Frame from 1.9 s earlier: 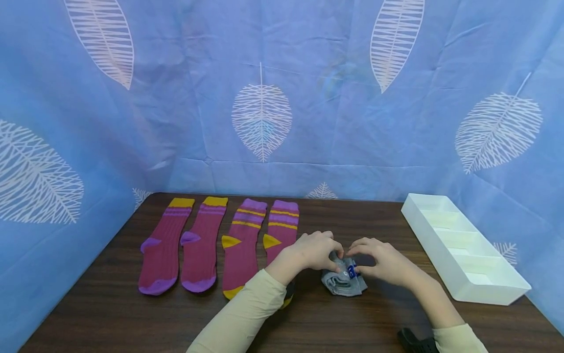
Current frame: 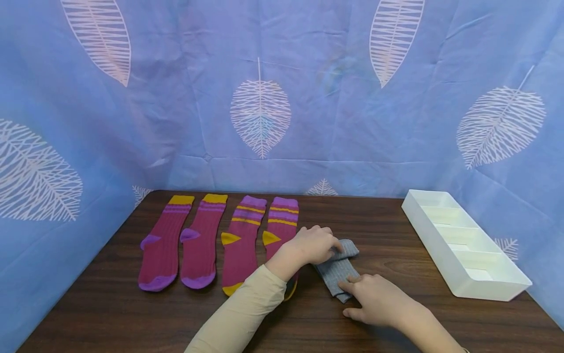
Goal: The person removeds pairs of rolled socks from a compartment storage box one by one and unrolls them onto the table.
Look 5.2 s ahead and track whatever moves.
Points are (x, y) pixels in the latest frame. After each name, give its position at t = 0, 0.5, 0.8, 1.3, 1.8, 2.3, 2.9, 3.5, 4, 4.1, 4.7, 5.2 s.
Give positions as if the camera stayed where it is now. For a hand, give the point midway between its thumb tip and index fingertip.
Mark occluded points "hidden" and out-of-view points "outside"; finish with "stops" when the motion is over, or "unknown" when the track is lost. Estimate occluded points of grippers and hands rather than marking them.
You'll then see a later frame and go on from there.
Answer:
gray sock with blue label: (337, 269) (336, 266) (333, 262) (334, 261) (334, 257) (334, 254) (333, 254) (336, 253) (348, 249) (352, 248) (356, 244) (354, 249)
gray sock with blue label: (336, 272) (334, 268) (331, 264) (332, 262) (332, 258) (332, 256) (331, 256) (334, 255) (345, 252) (349, 251) (356, 247) (356, 252)
left hand: (344, 253) (345, 245) (340, 237) (350, 236) (348, 230) (342, 217) (347, 225) (336, 224) (329, 228) (330, 229) (328, 252) (333, 275)
right hand: (347, 301) (347, 301) (347, 301) (347, 299) (347, 299) (346, 298) (347, 298) (352, 294) (383, 284) (389, 279) (394, 250) (388, 243)

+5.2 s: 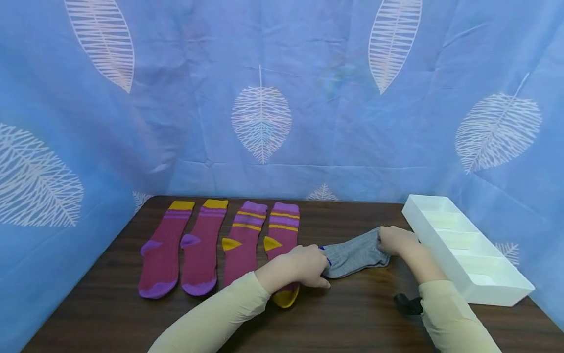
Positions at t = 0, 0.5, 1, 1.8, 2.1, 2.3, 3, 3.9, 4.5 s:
gray sock with blue label: (355, 254) (350, 259) (341, 260) (335, 261) (334, 260) (332, 257) (328, 251) stops
gray sock with blue label: (357, 257) (352, 261) (345, 262) (339, 262) (338, 261) (335, 258) (332, 252) stops
left hand: (335, 280) (338, 302) (336, 313) (334, 316) (334, 313) (334, 310) (331, 309) stops
right hand: (389, 247) (372, 231) (355, 233) (345, 239) (343, 240) (341, 238) (335, 232) (337, 223) (333, 225)

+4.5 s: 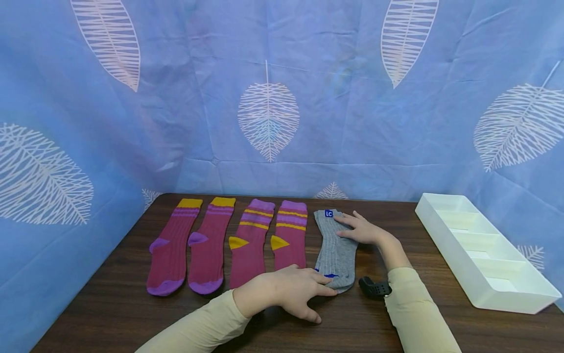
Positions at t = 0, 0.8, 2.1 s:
gray sock with blue label: (336, 250) (335, 241) (375, 241)
left hand: (336, 308) (337, 304) (379, 312)
right hand: (342, 225) (344, 213) (382, 206)

